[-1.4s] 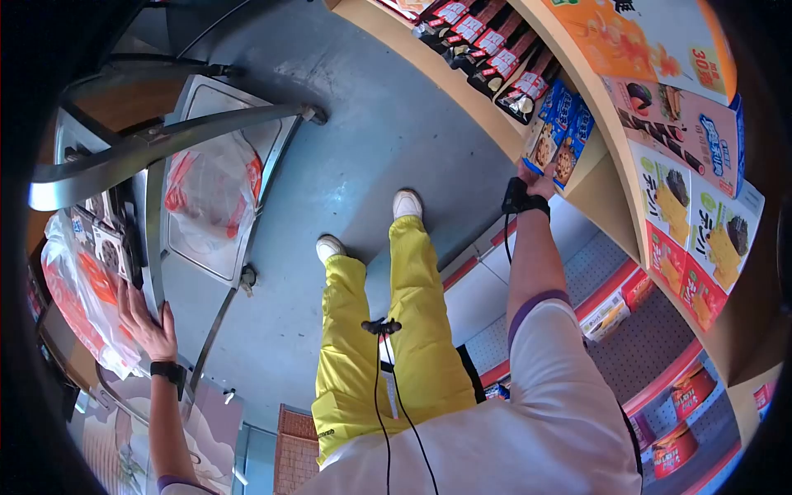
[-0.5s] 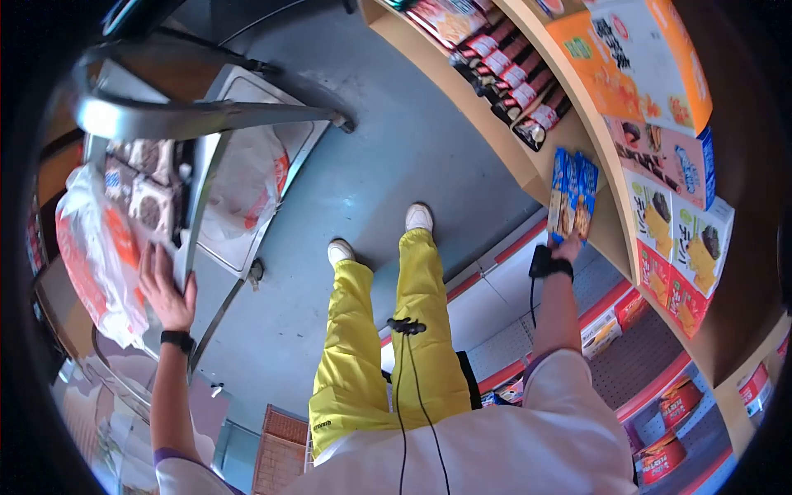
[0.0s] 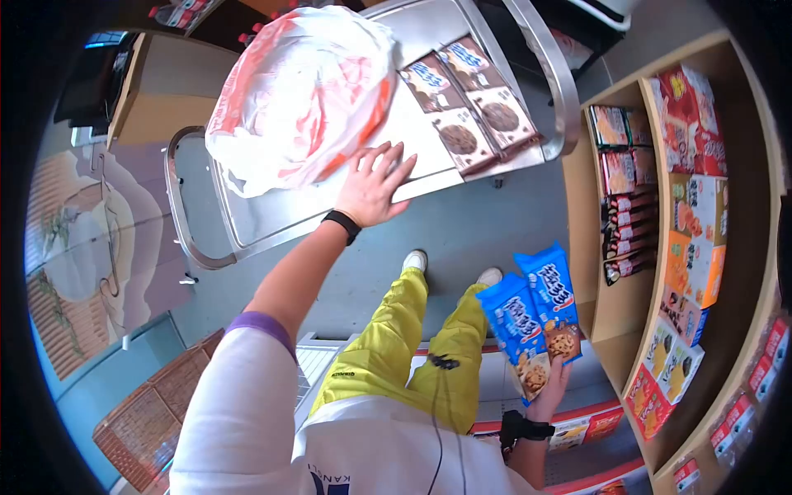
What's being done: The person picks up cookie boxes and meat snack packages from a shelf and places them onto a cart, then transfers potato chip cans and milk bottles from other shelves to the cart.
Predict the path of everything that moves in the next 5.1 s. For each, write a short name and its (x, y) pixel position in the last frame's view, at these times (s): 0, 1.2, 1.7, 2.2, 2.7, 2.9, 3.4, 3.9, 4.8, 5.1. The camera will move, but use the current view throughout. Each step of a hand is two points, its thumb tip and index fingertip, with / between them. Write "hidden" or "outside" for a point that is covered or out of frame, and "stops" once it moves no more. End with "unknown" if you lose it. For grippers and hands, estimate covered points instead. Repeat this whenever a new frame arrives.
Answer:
pair of blue cookie packs: (532, 318) (465, 115) stops
bunch of black and red meat snack packs: (630, 257) (630, 257) (630, 257) (626, 259) (631, 248) (632, 251) (633, 261) (631, 267) (363, 216) (306, 98)
left hand: (407, 200)/(414, 156) (410, 195)/(417, 155) (403, 193)/(404, 157) (541, 223)/(541, 211) (536, 273)/(538, 265) (461, 281)/(464, 275) (365, 260)/(376, 242) (341, 230)/(331, 192) (332, 224)/(329, 184) (333, 227)/(329, 185)
right hand: (562, 358)/(563, 347) (549, 219)/(551, 217) (628, 258)/(641, 273) (623, 265)/(626, 287) (622, 240)/(643, 255) (620, 242)/(638, 254) (620, 271)/(631, 269) (614, 271)/(627, 278) (377, 275)/(394, 241) (320, 146)/(335, 125)

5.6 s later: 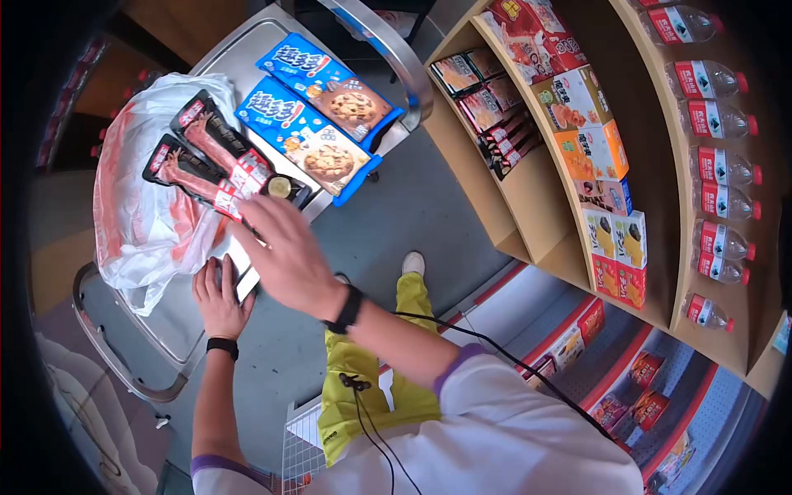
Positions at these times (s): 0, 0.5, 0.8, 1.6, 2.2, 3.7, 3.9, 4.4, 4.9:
bunch of black and red meat snack packs: (510, 144) (510, 144) (507, 138) (516, 192) (558, 189) (195, 204) (195, 204) (195, 204) hidden
left hand: (249, 291)/(225, 257) (249, 286)/(227, 253) (244, 286)/(221, 259) (244, 287)/(225, 255) (247, 298)/(221, 259) (246, 293)/(224, 277) (241, 296)/(218, 276) (221, 312)/(198, 294) (210, 321)/(187, 306)
right hand: (256, 252)/(240, 220) (491, 159)/(517, 146) (479, 156)/(502, 134) (512, 208)/(521, 193) (532, 303)/(550, 278) (442, 221)/(441, 208) (481, 146)/(495, 137) (478, 108)/(494, 93) (504, 108)/(513, 104)

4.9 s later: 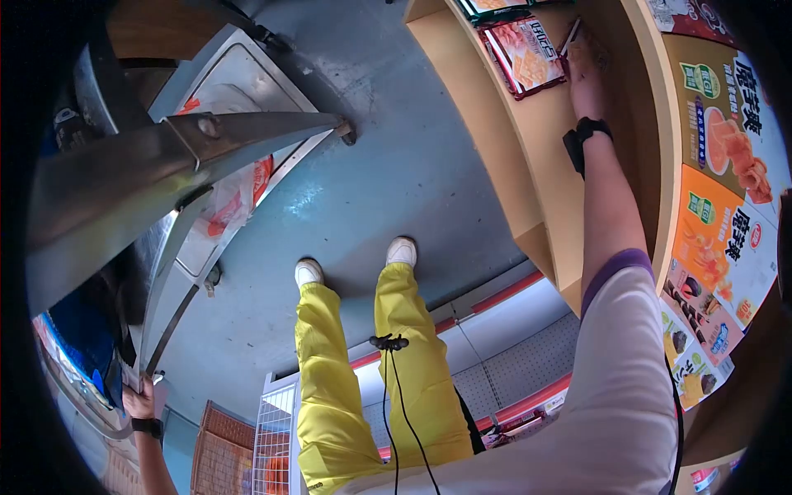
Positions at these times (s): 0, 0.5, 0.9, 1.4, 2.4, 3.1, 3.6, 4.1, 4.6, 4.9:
red cracker packs: (544, 54) (546, 60) (539, 55) (553, 112) (591, 236) (594, 255) (602, 252) stops
green cracker packs: (497, 6) (497, 6) (497, 6) (497, 6) (497, 6) (497, 6) (497, 6) (497, 6) outside (520, 18)
left hand: (137, 373)/(112, 367) (142, 376)/(120, 367) (138, 375)/(114, 372) (134, 372)/(109, 366) (124, 363)/(103, 356) (124, 361)/(101, 356) (128, 367)/(104, 357) (146, 371)/(121, 361) (148, 377)/(132, 365) (150, 379)/(132, 365)
right hand: (568, 59)/(582, 55) (561, 67)/(577, 60) (528, 48)/(550, 23) (558, 123)/(566, 99) (588, 213)/(609, 211) (578, 250)/(608, 245) (581, 225)/(598, 219) (503, 20)/(530, 4) (482, 0)/outside (506, 46)/(534, 18)

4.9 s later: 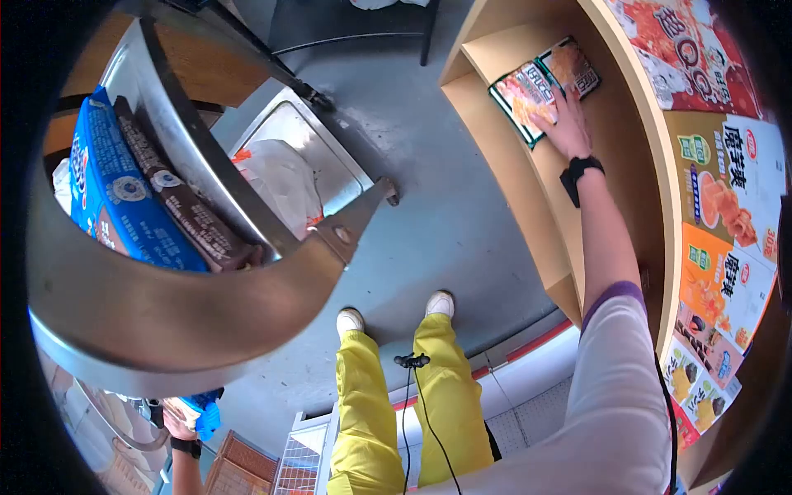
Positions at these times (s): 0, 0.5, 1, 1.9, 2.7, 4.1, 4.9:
bunch of black and red meat snack packs: hidden hidden hidden hidden hidden (93, 332) (112, 297)
green cracker packs: (544, 88) (597, 241) (598, 242) (608, 251) (614, 264) stops
left hand: (194, 404)/(177, 389) (179, 392)/(152, 385) (179, 393)/(153, 383) (179, 390)/(150, 380) (178, 390)/(154, 381) (189, 416)/(166, 401) (188, 420)/(168, 402)
right hand: (534, 116)/(556, 85) (585, 263)/(608, 242) (618, 224)/(629, 211) (598, 254)/(616, 228) (603, 267)/(623, 245) (106, 413)/(88, 384) (105, 372)/(113, 323)

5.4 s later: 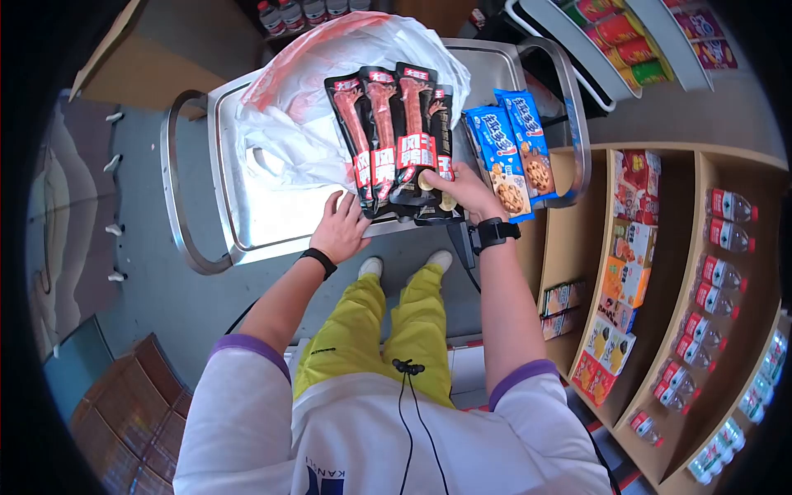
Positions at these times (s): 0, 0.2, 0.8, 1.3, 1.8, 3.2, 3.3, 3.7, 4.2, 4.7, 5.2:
bunch of black and red meat snack packs: (424, 142) (422, 140) (440, 132) (497, 202) (565, 280) (567, 268) (569, 267) (570, 262) (568, 260) (573, 257) (571, 254)
left hand: (368, 240)/(364, 216) (369, 239)/(365, 218) (371, 238)/(363, 220) (363, 237)/(363, 211) (359, 232)/(356, 201) (319, 228)/(316, 202) (326, 227)/(323, 201) (335, 222)/(339, 199) stops
right hand: (424, 174)/(430, 168) (425, 166)/(420, 166) (432, 175)/(447, 161) (514, 285)/(521, 238) (556, 297)/(558, 293) (565, 272)/(564, 280) (565, 269)/(569, 280) (554, 257)/(568, 258) (544, 275)/(566, 266) (551, 261)/(569, 252) (552, 249)/(571, 245)

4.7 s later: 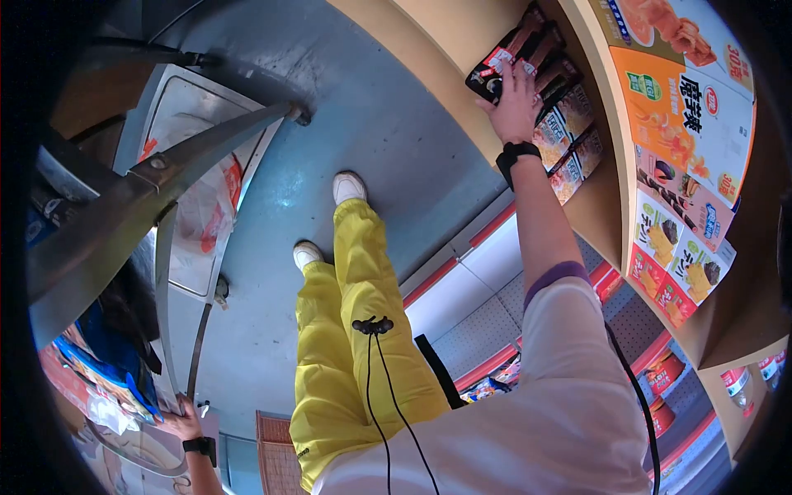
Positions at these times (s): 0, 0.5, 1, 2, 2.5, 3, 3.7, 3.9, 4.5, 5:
bunch of black and red meat snack packs: (525, 64) (516, 62) (516, 65) (521, 81) stops
bunch of black and red meat snack packs: hidden hidden hidden (97, 357) (109, 319) (95, 349) (189, 444) (317, 404) (494, 12) (468, 15)
left hand: (174, 395)/(150, 399) (174, 395)/(150, 398) (176, 393)/(148, 392) (182, 414)/(159, 410) (183, 409)/(159, 405) (174, 396)/(159, 392) (191, 383)/(161, 370) (182, 406)/(143, 400) (180, 400)/(143, 395) (181, 402)/(142, 394)
right hand: (486, 98)/(509, 62) (471, 79)/(502, 47) (471, 94)/(506, 66) (128, 451)/(103, 435) (131, 393)/(145, 365) (122, 444)/(110, 415) outside (392, 493)/(377, 471) (475, 45)/(480, 41) (439, 36)/(430, 45)

